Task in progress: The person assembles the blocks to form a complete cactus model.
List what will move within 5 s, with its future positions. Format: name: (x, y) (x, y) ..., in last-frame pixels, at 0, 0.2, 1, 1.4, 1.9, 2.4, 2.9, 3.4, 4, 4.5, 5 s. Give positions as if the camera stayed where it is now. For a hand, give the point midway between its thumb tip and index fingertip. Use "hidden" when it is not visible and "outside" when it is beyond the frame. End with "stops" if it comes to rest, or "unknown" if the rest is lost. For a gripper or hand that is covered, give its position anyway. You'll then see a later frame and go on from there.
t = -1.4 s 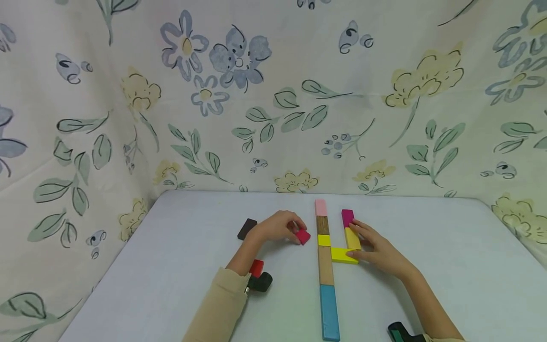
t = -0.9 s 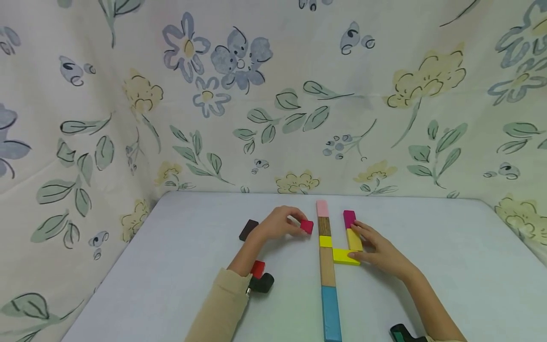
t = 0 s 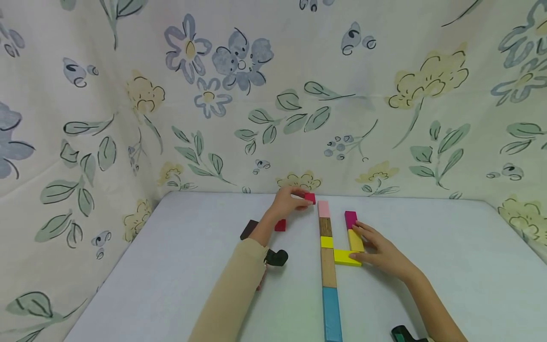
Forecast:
small crimson square block: (309, 198) (310, 195) (320, 194) (322, 196) stops
left hand: (310, 198) (311, 195) (321, 194) stops

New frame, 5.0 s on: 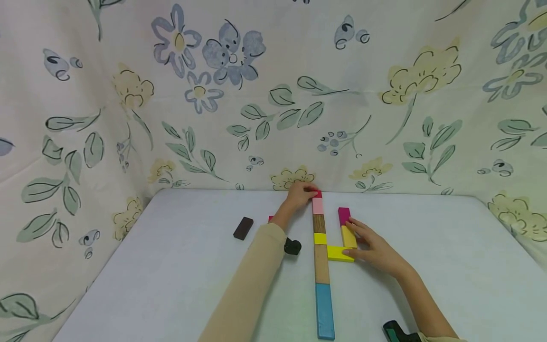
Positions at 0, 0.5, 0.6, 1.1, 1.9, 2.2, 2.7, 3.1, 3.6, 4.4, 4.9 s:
left hand: (317, 192) (316, 191) (314, 191) (306, 191) (281, 194) (268, 199) (250, 208) (244, 216) (244, 223) (247, 229) (248, 226)

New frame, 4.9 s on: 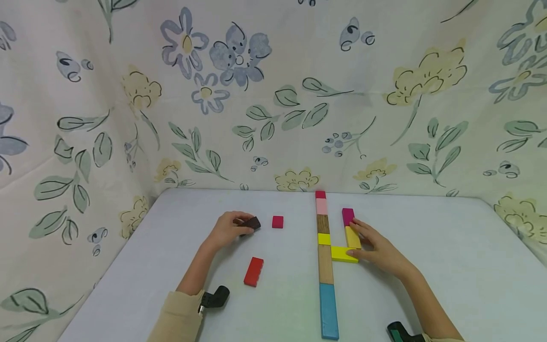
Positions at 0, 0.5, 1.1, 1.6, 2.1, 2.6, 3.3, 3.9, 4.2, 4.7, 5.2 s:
dark brown rectangular block: (250, 225) (266, 218) (296, 222) (304, 222) (301, 224) (301, 226) (304, 227) stops
left hand: (252, 226) (269, 220) (299, 223) (308, 224) (306, 225) (306, 226) (308, 227) (310, 228) (311, 228) (308, 227) (296, 228)

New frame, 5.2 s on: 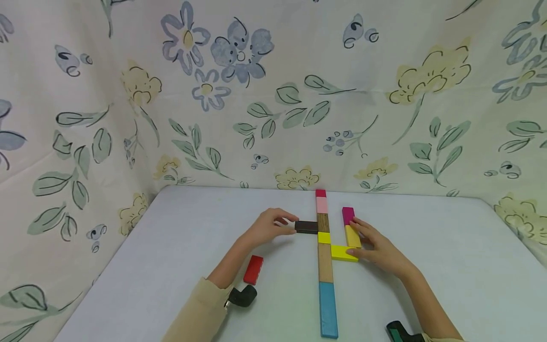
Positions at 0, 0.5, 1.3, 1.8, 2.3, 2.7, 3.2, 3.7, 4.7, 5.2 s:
red rectangular block: (253, 270) (253, 270) (253, 270) (254, 267) (259, 257) (268, 244) (279, 231) (286, 219) (297, 210) (297, 209)
left hand: (296, 227) (277, 243) (256, 267) (257, 269) (263, 258) (271, 246) (282, 231) (290, 220) (300, 209) (299, 207)

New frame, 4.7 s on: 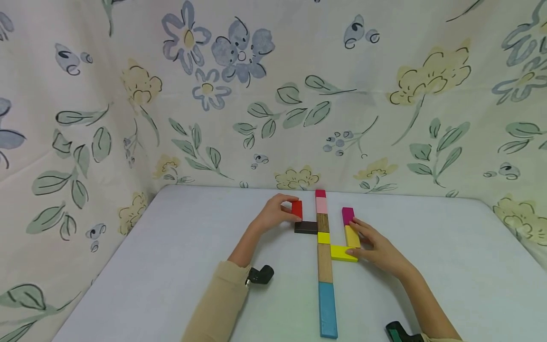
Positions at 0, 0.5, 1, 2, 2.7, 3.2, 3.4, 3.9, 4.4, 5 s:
left hand: (299, 209) (299, 208) (298, 207) (297, 209) (297, 210) (297, 208) (293, 204) (273, 197) (270, 211) (270, 213)

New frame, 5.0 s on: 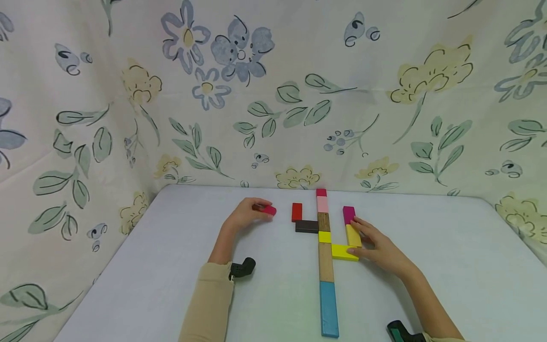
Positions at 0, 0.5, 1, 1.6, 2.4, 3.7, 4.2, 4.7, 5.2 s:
small crimson square block: (269, 210) (273, 202) (276, 196) (289, 192) (297, 195) (298, 198) (297, 199) (297, 198) hidden
left hand: (271, 212) (274, 204) (278, 198) (290, 194) (298, 194) stops

